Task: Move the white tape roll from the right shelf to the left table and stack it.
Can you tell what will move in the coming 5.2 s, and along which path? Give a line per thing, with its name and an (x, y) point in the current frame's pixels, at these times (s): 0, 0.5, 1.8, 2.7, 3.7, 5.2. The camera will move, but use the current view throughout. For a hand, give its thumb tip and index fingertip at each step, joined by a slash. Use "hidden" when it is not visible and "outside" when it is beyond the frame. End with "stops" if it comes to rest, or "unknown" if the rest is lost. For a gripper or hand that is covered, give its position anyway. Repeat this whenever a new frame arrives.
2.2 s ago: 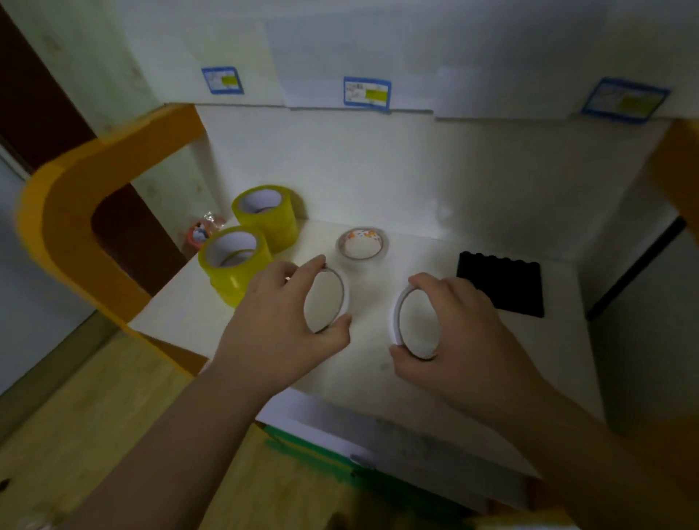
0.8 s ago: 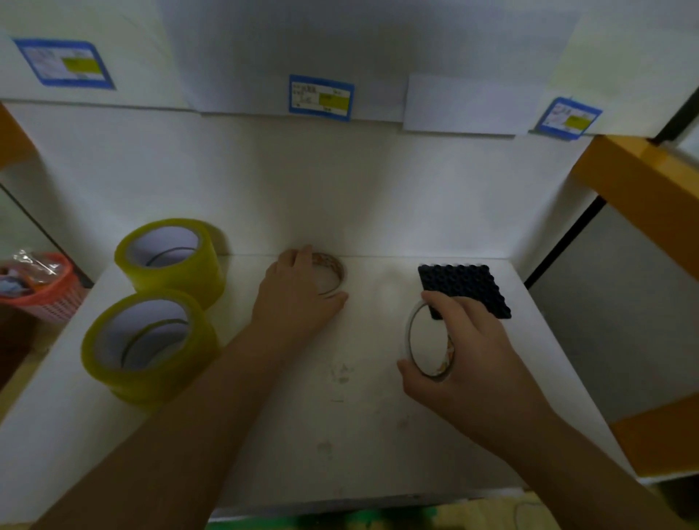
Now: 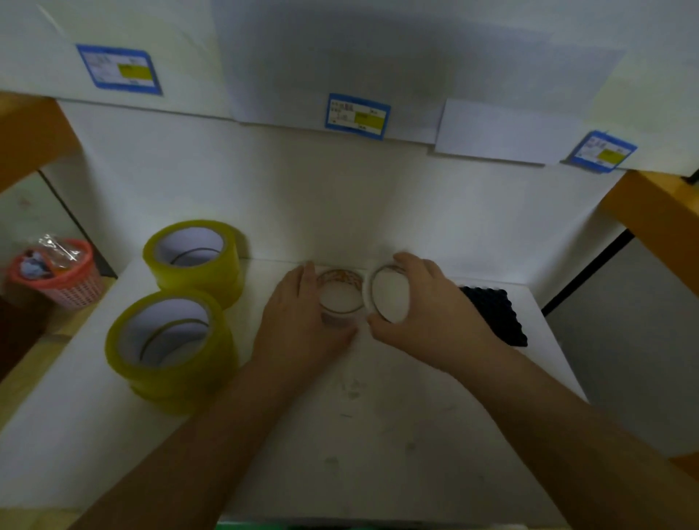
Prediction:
white tape roll: (388, 294) (331, 283) (340, 285) stops
left hand: (360, 320)/(308, 260) (341, 353)/(283, 268) (382, 379)/(370, 295) outside outside outside
right hand: (365, 318)/(391, 252) (316, 308)/(332, 258) (464, 389)/(490, 320) outside outside outside

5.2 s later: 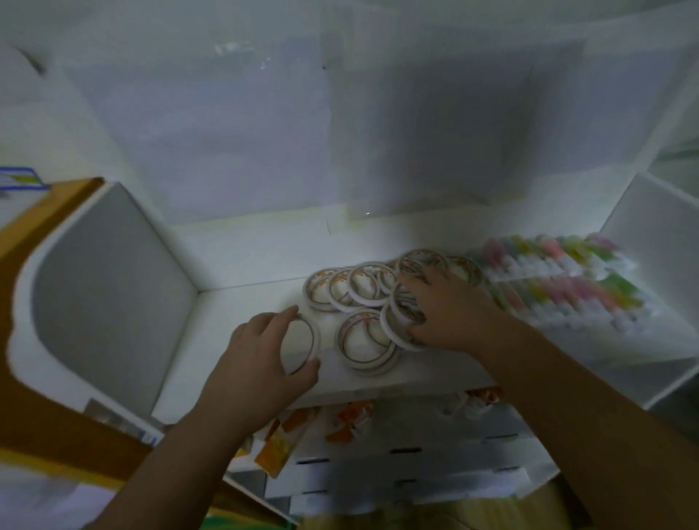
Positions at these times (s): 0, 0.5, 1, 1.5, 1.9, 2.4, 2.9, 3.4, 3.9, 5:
white tape roll: (296, 343) (251, 360) (81, 503) outside outside outside outside outside outside hidden
white tape roll: (415, 301) (398, 282) (223, 410) outside outside outside outside outside outside outside
left hand: (318, 358)/(295, 301) (276, 371)/(255, 313) outside/(93, 428) outside outside outside outside outside outside outside
right hand: (406, 325)/(399, 269) (387, 309)/(390, 247) (197, 465)/(193, 371) outside outside outside outside outside outside outside

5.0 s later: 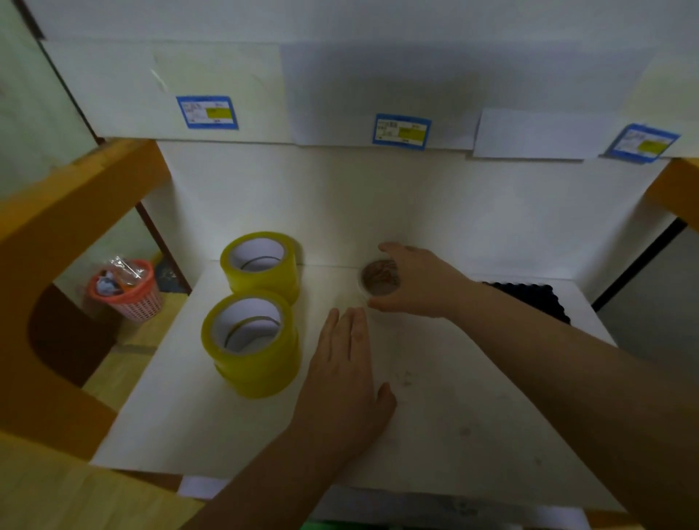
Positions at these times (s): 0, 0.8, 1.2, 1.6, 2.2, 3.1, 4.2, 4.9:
left hand: (391, 381)/(357, 307) (439, 366)/(419, 285) (585, 458)/(549, 345) outside outside outside outside outside
right hand: (367, 304)/(379, 242) (509, 363)/(526, 308) (693, 527)/outside outside outside outside outside outside

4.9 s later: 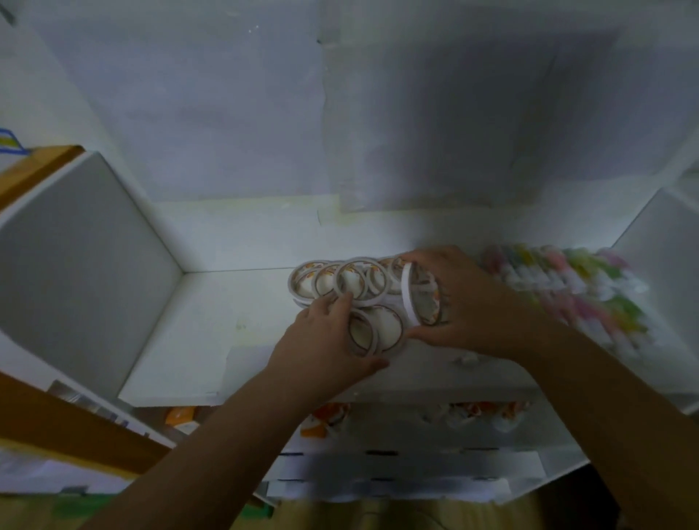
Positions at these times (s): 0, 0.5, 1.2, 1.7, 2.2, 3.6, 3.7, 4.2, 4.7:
white tape roll: (352, 332) (355, 336) (174, 381) outside outside outside outside outside outside
white tape roll: (423, 294) (457, 330) (303, 350) outside outside outside outside outside outside
left hand: (390, 360)/(349, 286) (382, 345)/(348, 282) (221, 397)/(200, 321) outside outside outside outside outside outside
right hand: (407, 335)/(401, 256) (435, 368)/(442, 288) (270, 394)/(287, 303) outside outside outside outside outside outside

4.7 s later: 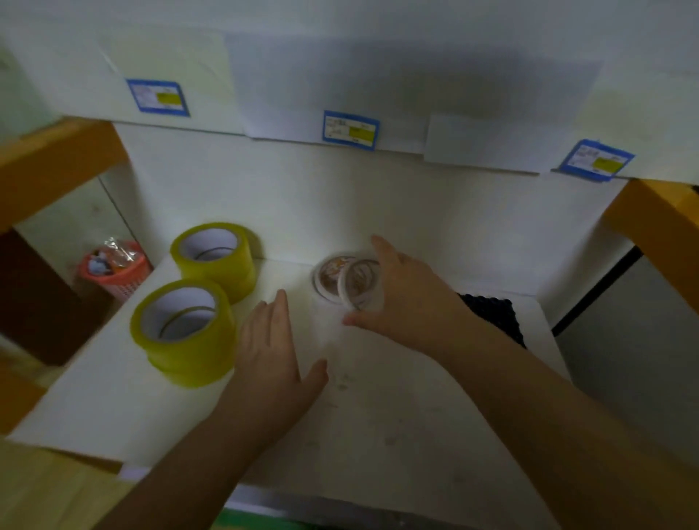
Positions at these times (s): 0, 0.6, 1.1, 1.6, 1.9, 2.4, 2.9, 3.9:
white tape roll: (362, 285) (332, 269) (343, 271) stops
left hand: (323, 362)/(280, 299) (327, 367)/(287, 297) (323, 364)/(295, 283) (357, 389)/(350, 304) (438, 481)/(420, 358) outside outside outside
right hand: (340, 321)/(372, 233) (312, 296)/(337, 231) (334, 306)/(371, 241) (454, 401)/(487, 348) (505, 512)/(535, 439) outside unknown

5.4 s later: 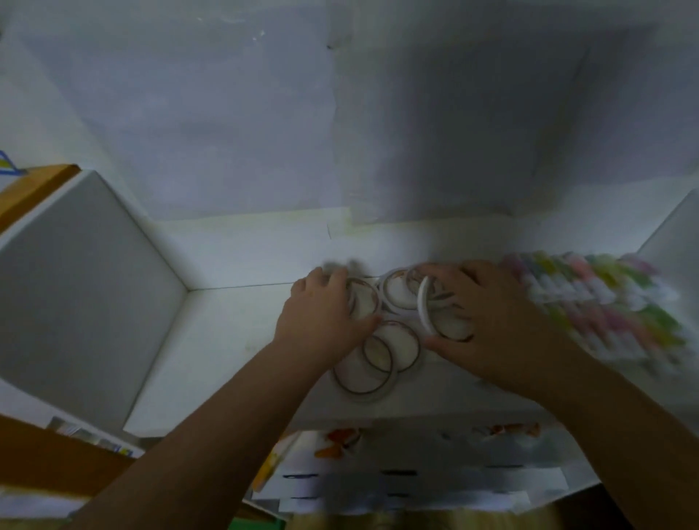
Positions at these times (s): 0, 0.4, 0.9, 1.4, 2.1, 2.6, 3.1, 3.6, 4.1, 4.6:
white tape roll: (356, 298) (359, 297) (288, 317) (102, 454) outside outside outside outside outside hidden
white tape roll: (446, 309) (496, 329) (401, 314) (203, 384) outside outside outside outside outside outside
left hand: (383, 313)/(345, 268) (387, 319)/(356, 277) (318, 342)/(284, 273) (113, 506)/(91, 394) outside outside outside outside outside outside
right hand: (423, 342)/(424, 268) (471, 362)/(480, 282) (381, 351)/(386, 277) (169, 439)/(168, 348) outside outside outside outside outside outside

